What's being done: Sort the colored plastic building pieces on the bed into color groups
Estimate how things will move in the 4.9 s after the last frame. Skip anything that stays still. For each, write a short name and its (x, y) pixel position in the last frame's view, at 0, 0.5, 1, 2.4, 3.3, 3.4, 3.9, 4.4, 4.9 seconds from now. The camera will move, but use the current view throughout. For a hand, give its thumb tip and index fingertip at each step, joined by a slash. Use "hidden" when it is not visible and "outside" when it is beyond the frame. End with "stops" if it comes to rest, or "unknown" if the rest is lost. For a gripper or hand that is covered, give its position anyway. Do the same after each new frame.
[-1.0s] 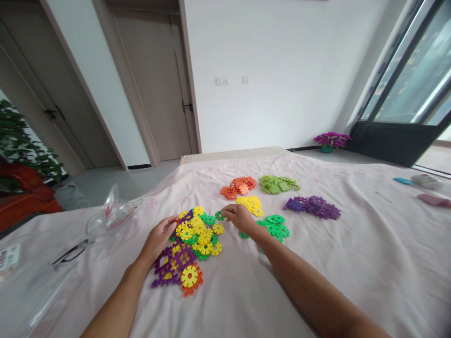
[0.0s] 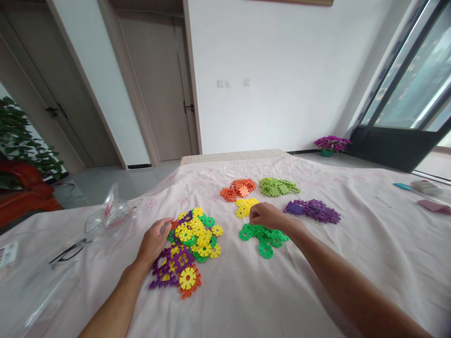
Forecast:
green snowflake disc: hidden hidden hidden hidden (202, 221) (202, 220) (209, 213) hidden hidden
right hand: (254, 223)/(252, 224) (214, 222)/(212, 219) (215, 219)/(215, 219) (236, 213)/(235, 215) (206, 223)/(205, 222) (206, 223)/(205, 223) (216, 213)/(214, 214) (249, 225)/(247, 226) (243, 227)/(241, 225)

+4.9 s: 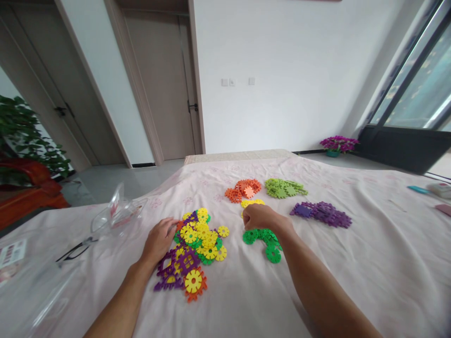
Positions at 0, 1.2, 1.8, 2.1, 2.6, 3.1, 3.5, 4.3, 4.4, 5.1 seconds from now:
green snowflake disc: (218, 243) (227, 233) hidden hidden hidden hidden hidden hidden hidden hidden
yellow snowflake disc: (221, 253) (221, 253) (221, 253) (221, 253) (221, 253) (221, 247) (240, 220) (262, 213) (262, 214) hidden
right hand: (250, 230)/(247, 227) (231, 230)/(228, 227) (257, 232)/(253, 231) (246, 234)/(242, 234) (220, 256)/(222, 245) (226, 249)/(226, 243) (243, 218)/(241, 218) (263, 211)/(263, 210) (263, 211)/(263, 209) (225, 235)/(223, 225)

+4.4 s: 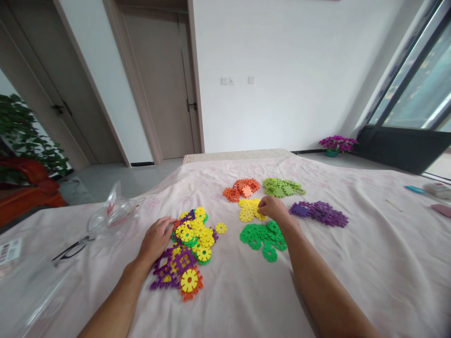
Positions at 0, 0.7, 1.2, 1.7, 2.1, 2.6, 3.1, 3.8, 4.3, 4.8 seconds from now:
yellow snowflake disc: (221, 228) (219, 227) (235, 212) (254, 207) hidden hidden hidden hidden hidden hidden
yellow snowflake disc: (204, 253) (204, 253) (204, 253) (204, 253) (204, 253) (203, 252) (208, 247) (243, 204) (242, 203) hidden
right hand: (260, 210)/(260, 208) (222, 234)/(220, 224) (239, 210)/(236, 209) (258, 207)/(256, 206) (237, 213)/(235, 215) (206, 260)/(198, 246) (207, 253)/(207, 243) (248, 207)/(247, 206) (246, 207)/(245, 209) (191, 257)/(184, 244)

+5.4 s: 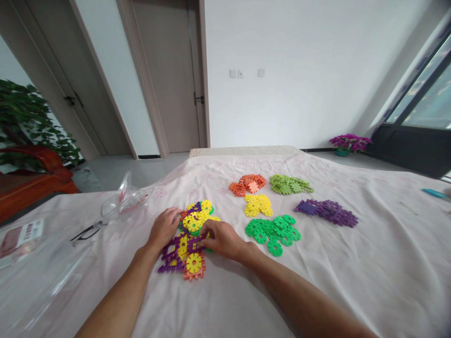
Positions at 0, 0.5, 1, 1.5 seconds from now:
purple square window piece: (194, 245) (215, 208) (266, 204) (313, 201)
right hand: (201, 245)/(203, 236) (221, 209)/(224, 207) unknown

